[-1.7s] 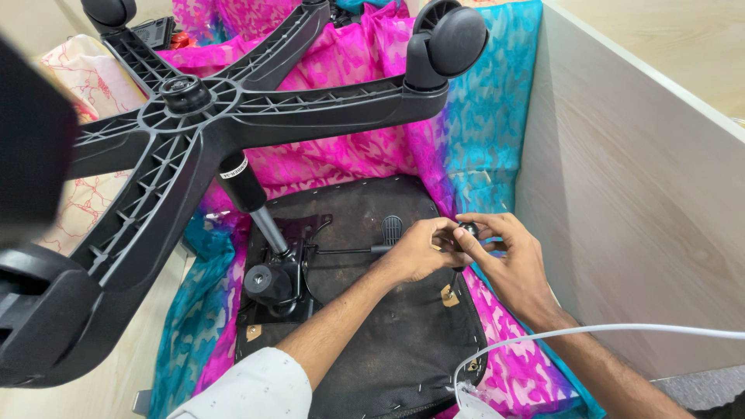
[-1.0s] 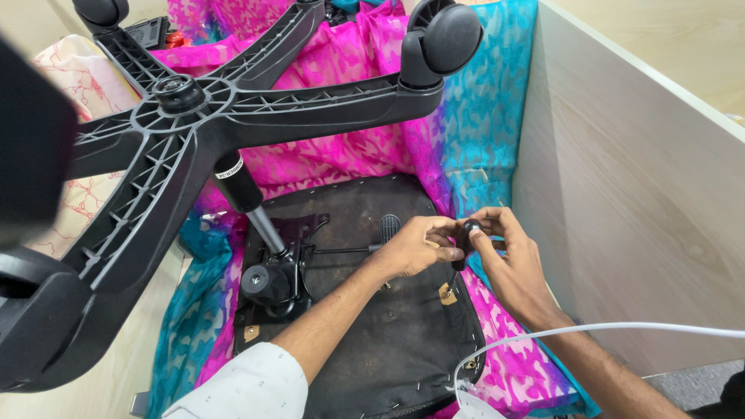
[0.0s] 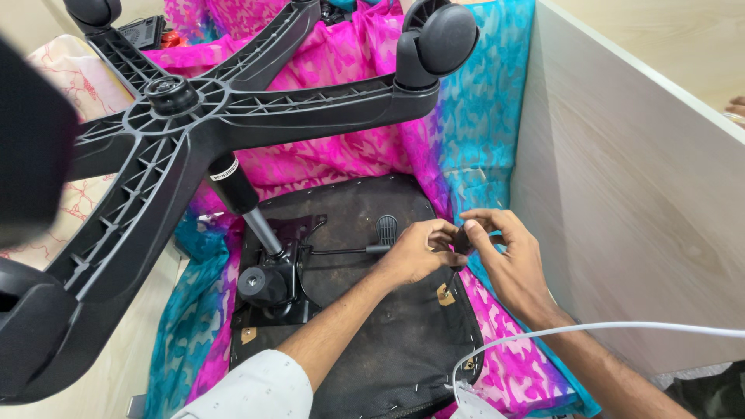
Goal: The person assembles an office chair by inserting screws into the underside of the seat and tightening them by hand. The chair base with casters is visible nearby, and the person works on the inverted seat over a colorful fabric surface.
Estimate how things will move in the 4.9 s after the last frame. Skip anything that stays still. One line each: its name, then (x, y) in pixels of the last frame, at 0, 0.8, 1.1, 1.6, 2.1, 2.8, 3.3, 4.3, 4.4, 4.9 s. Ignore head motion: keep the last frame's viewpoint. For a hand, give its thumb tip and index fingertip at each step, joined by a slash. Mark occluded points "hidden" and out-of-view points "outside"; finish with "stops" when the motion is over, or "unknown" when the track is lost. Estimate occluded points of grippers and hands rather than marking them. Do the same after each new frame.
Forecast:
right hand: (473, 227)/(467, 218) (460, 233)/(463, 214) (460, 230)/(462, 220) (467, 233)/(459, 226) (457, 238)/(458, 219) (457, 230)/(463, 216) (461, 231)/(461, 216) (471, 229)/(461, 215) stops

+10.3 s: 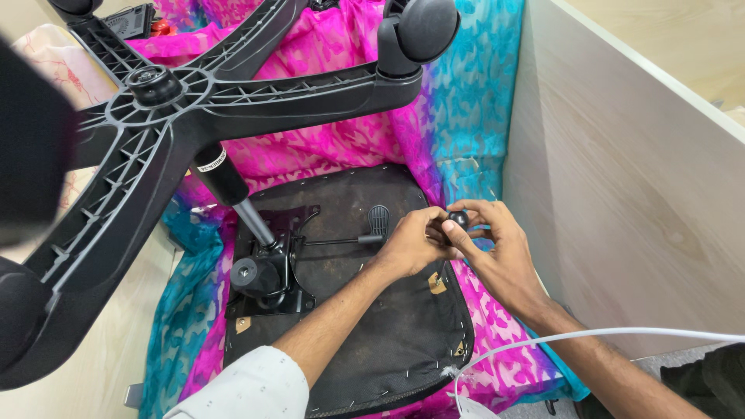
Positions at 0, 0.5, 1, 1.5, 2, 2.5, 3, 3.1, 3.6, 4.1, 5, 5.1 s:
black-handled screwdriver: (451, 237) (450, 234) (449, 233) (458, 238) (457, 238) (452, 241) (446, 245) (443, 244) (436, 227) (435, 197) stops
silver screw: (436, 282) (436, 282) (436, 282) (436, 282) (436, 282) (420, 282) (364, 271) (359, 279) (355, 289) stops
left hand: (456, 254)/(450, 227) (451, 248)/(454, 233) (452, 252)/(454, 234) (421, 271)/(427, 239) (432, 297)/(426, 268) (417, 284)/(414, 272) (366, 265)/(358, 275) (361, 268)/(356, 273) (357, 274)/(354, 268) (396, 229)/(388, 232) (440, 184)/(441, 159) (440, 184)/(440, 161)
right hand: (450, 226)/(454, 207) (452, 223)/(452, 206) (458, 220)/(453, 199) (465, 225)/(462, 199) (459, 224)/(461, 205) (468, 223)/(466, 207) (453, 232)/(456, 215) (445, 235)/(451, 216) (438, 223)/(445, 191) (440, 194)/(443, 166) stops

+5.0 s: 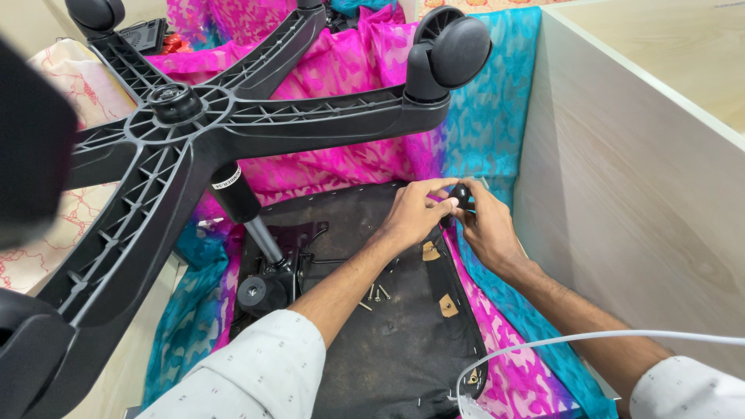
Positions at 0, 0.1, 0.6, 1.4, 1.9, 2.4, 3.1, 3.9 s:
left hand: (454, 204)/(454, 178) (453, 203)/(453, 180) (451, 204)/(451, 183) (444, 192)/(438, 180) (443, 193)/(440, 179) (447, 192)/(440, 178) (445, 188)/(441, 172) (457, 192)/(447, 181)
right hand: (453, 208)/(458, 184) (452, 209)/(457, 184) (453, 210)/(458, 184) (437, 203)/(445, 184) (438, 204)/(440, 182) (437, 197)/(450, 184) (441, 198)/(442, 181) (451, 194)/(453, 182)

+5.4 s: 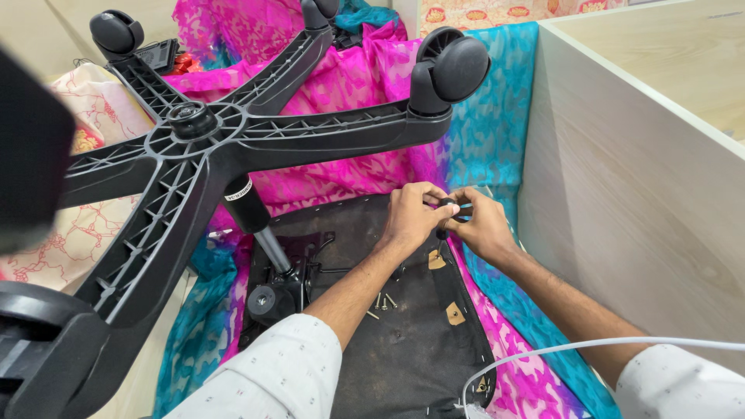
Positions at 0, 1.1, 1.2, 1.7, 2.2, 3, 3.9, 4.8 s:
left hand: (453, 209)/(442, 198) (451, 201)/(450, 183) (454, 201)/(453, 185) (457, 199)/(451, 181) (459, 201)/(455, 181) (451, 207)/(449, 185) (450, 196)/(447, 189) (454, 204)/(445, 189)
right hand: (438, 222)/(450, 199) (449, 210)/(452, 193) (452, 209)/(455, 194) (452, 204)/(459, 193) (456, 209)/(457, 187) (447, 217)/(454, 190) stops

